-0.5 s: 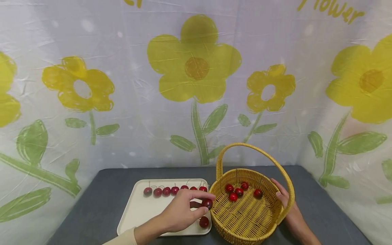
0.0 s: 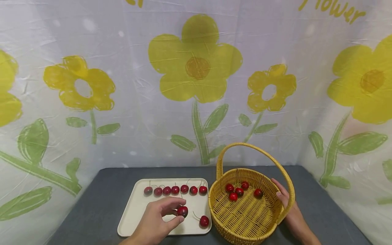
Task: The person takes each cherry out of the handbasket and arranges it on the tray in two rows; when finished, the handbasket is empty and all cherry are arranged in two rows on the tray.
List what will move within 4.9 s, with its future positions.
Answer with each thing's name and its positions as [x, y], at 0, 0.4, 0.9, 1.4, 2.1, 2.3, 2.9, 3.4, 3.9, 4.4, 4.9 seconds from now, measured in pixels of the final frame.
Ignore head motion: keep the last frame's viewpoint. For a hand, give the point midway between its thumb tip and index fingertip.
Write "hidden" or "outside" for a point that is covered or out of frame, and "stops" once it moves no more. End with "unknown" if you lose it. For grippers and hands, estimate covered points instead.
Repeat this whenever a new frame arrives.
dark red cherry: [183, 212] [185, 222] [193, 227] [194, 223] stops
left hand: [183, 209] [184, 220] [191, 225] [194, 223] [195, 222] [194, 221] [190, 207] [205, 197] [228, 191] [238, 192] [236, 189]

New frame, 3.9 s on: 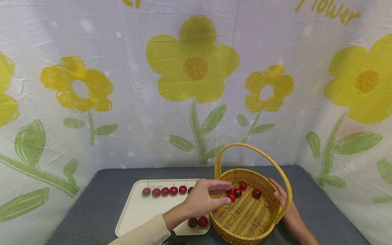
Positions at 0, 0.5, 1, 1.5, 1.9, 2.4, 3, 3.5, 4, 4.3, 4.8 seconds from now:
dark red cherry: [238, 193] [238, 193] [238, 193] [240, 192] [241, 194] [243, 198] [246, 202] [205, 208] [173, 221] [176, 225] [182, 222]
left hand: [227, 191] [236, 192] [234, 189] [231, 188] [233, 190] [233, 196] [243, 202] [203, 206] [172, 219] [174, 223] [181, 222]

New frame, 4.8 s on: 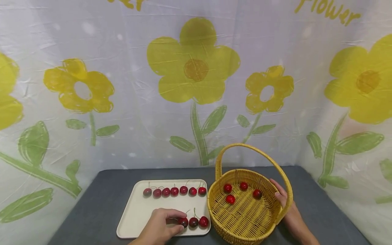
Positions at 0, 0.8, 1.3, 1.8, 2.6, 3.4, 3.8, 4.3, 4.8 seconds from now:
left hand: [182, 222] [184, 224] [184, 224] [182, 221] [178, 207] [185, 197] [201, 193] [227, 190] [233, 197]

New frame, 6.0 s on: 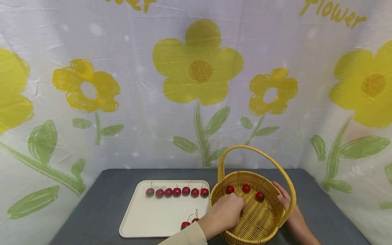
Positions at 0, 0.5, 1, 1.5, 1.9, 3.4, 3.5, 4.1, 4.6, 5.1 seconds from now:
red cherry: [241, 212] [244, 209] [242, 207] [196, 208] [172, 215] [176, 227] [176, 227] [176, 228] [176, 228] hidden
left hand: [233, 211] [242, 208] [239, 206] [193, 205] [170, 212] [175, 226] [173, 223] [185, 200] [225, 184] [256, 178]

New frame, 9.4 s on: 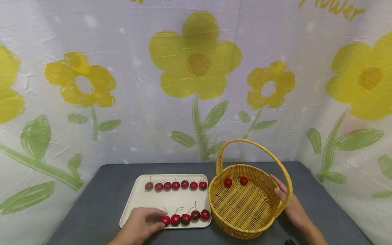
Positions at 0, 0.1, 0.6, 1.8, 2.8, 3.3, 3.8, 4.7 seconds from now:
red cherry: [228, 183] [228, 183] [228, 183] [228, 183] [232, 190] [235, 193] [195, 197] [143, 213]
left hand: [163, 220] [163, 220] [167, 205] [232, 185] [222, 190] [233, 194] [195, 195] [143, 209]

